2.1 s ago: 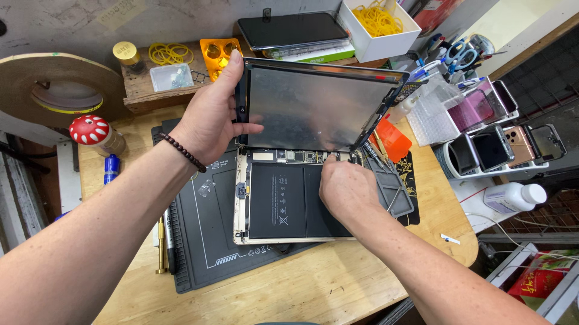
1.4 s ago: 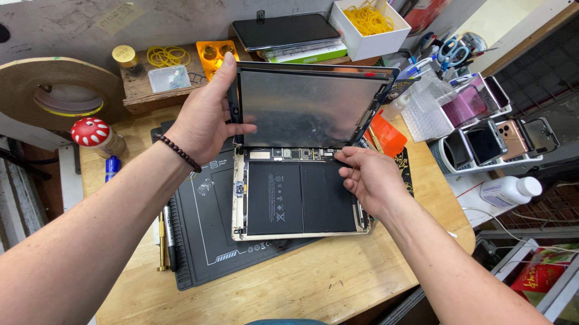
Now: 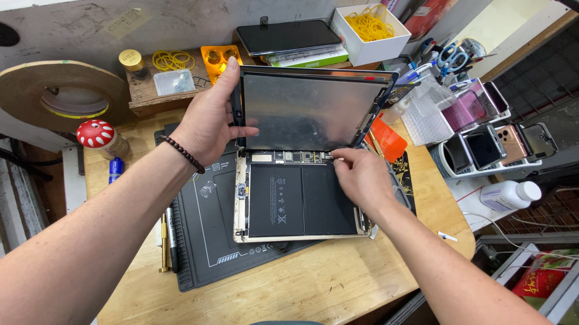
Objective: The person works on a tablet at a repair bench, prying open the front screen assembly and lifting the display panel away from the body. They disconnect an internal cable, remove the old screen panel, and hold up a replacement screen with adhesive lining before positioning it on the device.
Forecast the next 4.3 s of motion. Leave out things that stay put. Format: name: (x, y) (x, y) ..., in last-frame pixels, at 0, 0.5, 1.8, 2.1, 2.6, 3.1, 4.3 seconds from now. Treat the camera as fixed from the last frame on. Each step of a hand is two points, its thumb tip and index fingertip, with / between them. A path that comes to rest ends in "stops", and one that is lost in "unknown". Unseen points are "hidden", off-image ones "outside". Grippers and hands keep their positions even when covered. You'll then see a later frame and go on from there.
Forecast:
black-framed touch glass: (313, 108) (311, 107) (314, 112) (314, 113) (315, 111) (317, 109) (316, 124)
LCD panel with silver back: (310, 113) (308, 111) (312, 117) (312, 118) (313, 116) (315, 113) (316, 128)
left hand: (229, 63)/(254, 84) (230, 62)/(256, 84) (223, 66)/(258, 93) (221, 66)/(258, 94) (226, 64)/(260, 93) (233, 68)/(259, 91) (256, 116)/(259, 113)
right hand: (338, 161)/(335, 153) (325, 168)/(322, 156) (328, 205)/(323, 188) (367, 180)/(367, 166) (368, 179)/(362, 180) (364, 177)/(359, 174) (369, 141)/(372, 137)

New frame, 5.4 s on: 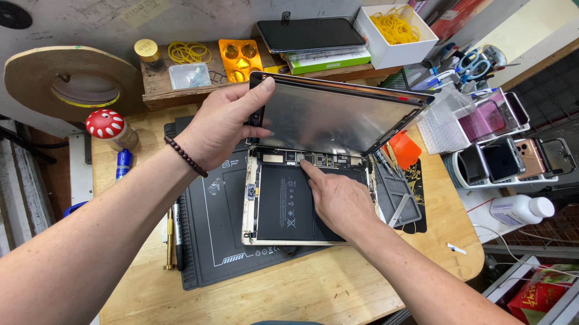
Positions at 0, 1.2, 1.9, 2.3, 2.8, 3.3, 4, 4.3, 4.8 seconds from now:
black-framed touch glass: (331, 114) (339, 126) (341, 128) (346, 134) (350, 138) (352, 141) stops
LCD panel with silver back: (329, 117) (336, 130) (339, 133) (343, 139) (348, 143) (350, 146) stops
left hand: (265, 84)/(275, 104) (261, 86)/(281, 106) (264, 90)/(284, 107) (269, 95)/(286, 109) (274, 96)/(289, 112) (275, 99)/(290, 115) stops
right hand: (311, 182)/(304, 162) (317, 224)/(313, 197) (328, 221)/(331, 194) (315, 244)/(331, 206) (321, 250)/(332, 209) (323, 258)/(334, 217) (322, 255)/(331, 214) stops

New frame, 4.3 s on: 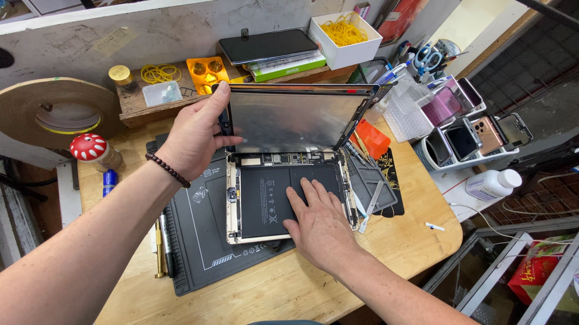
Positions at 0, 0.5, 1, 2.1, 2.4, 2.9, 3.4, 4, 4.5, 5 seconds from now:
black-framed touch glass: (293, 117) (292, 118) (291, 118) (280, 110) (283, 116) stops
LCD panel with silver back: (292, 122) (292, 123) (291, 122) (278, 130) (277, 143) (276, 172) (276, 176) (283, 185) (282, 201) (281, 210)
left hand: (221, 86)/(240, 102) (219, 87)/(240, 104) (222, 90)/(240, 106) (189, 78)/(227, 108) (199, 81)/(228, 110) (229, 115)/(232, 115) (230, 115)/(233, 114) (230, 114)/(233, 112) (232, 111)/(234, 109) (233, 110)/(235, 111)
right hand: (287, 222)/(293, 187) (285, 223)/(291, 187) (285, 223)/(288, 187) (304, 123)/(306, 110) (309, 141)/(314, 133) (311, 198)/(303, 176) (315, 203)/(300, 183) (309, 218)/(298, 197) (306, 249)/(294, 226) (298, 265)/(289, 238)

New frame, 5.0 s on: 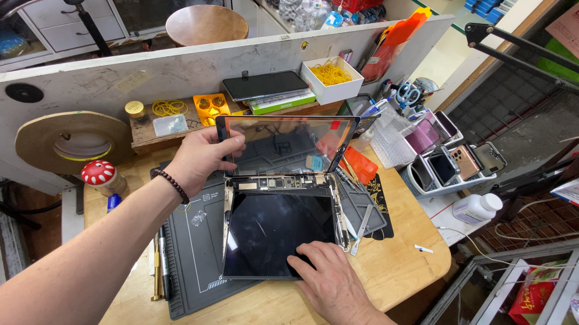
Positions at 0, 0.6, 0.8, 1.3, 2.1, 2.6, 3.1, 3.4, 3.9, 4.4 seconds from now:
black-framed touch glass: (285, 146) (283, 140) (280, 138) (278, 137) stops
left hand: (241, 138)/(243, 139) (237, 132)/(240, 134) (234, 128)/(238, 133) stops
right hand: (300, 287)/(291, 258) (322, 179)/(319, 174) (322, 173)/(317, 171) (314, 166)/(313, 170) (302, 178)/(302, 176) (295, 179)/(300, 180) (300, 181)/(300, 182) (300, 181)/(299, 181) (299, 181)/(298, 178) (302, 182)/(301, 182)

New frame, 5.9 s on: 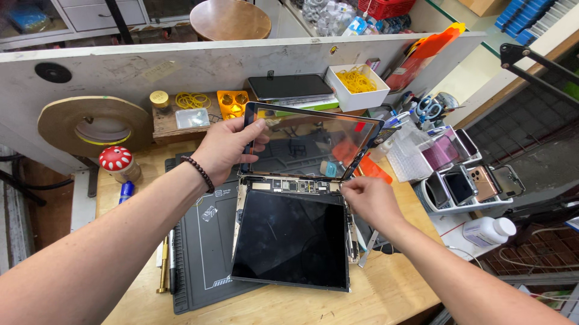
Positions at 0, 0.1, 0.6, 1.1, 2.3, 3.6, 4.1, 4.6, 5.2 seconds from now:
flat metal tweezers: (369, 246) (369, 246) (369, 246) (369, 246) (369, 246) (373, 239) (392, 197) (376, 180) (377, 179)
left hand: (260, 123)/(265, 131) (262, 122)/(266, 129) (247, 115)/(255, 123) (256, 128)/(260, 133) (254, 121)/(259, 130) (259, 122)/(263, 130) (266, 119)/(270, 127) (271, 120)/(275, 128) (273, 120)/(276, 129)
right hand: (343, 191)/(343, 194) (336, 191)/(339, 188) (365, 181)/(363, 182) (339, 198)/(338, 194) (329, 186)/(325, 179) (373, 224)/(386, 235) (406, 186)/(406, 189) (375, 180)/(374, 177) (377, 178)/(375, 176)

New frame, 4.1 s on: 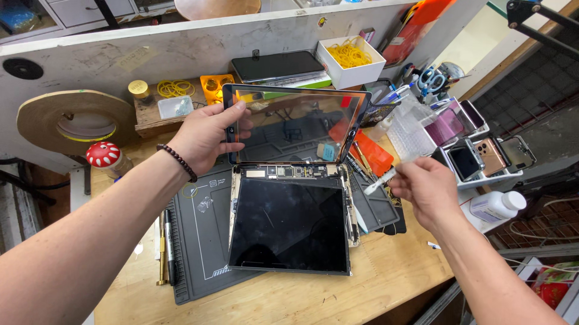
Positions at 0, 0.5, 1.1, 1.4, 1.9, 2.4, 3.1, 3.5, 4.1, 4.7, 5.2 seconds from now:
flat metal tweezers: (382, 181) (362, 164) (363, 163) (364, 163) (363, 165) (362, 166) (362, 167) (365, 161) (364, 167) stops
right hand: (401, 166)/(400, 170) (367, 162)/(366, 159) (369, 160)/(367, 158) (369, 161)/(368, 159) (371, 163)/(367, 164) (371, 163)/(369, 166) (372, 163)/(369, 166) (373, 158)/(371, 159) (371, 165)/(370, 165) (373, 168)/(371, 171) (371, 170)/(372, 172)

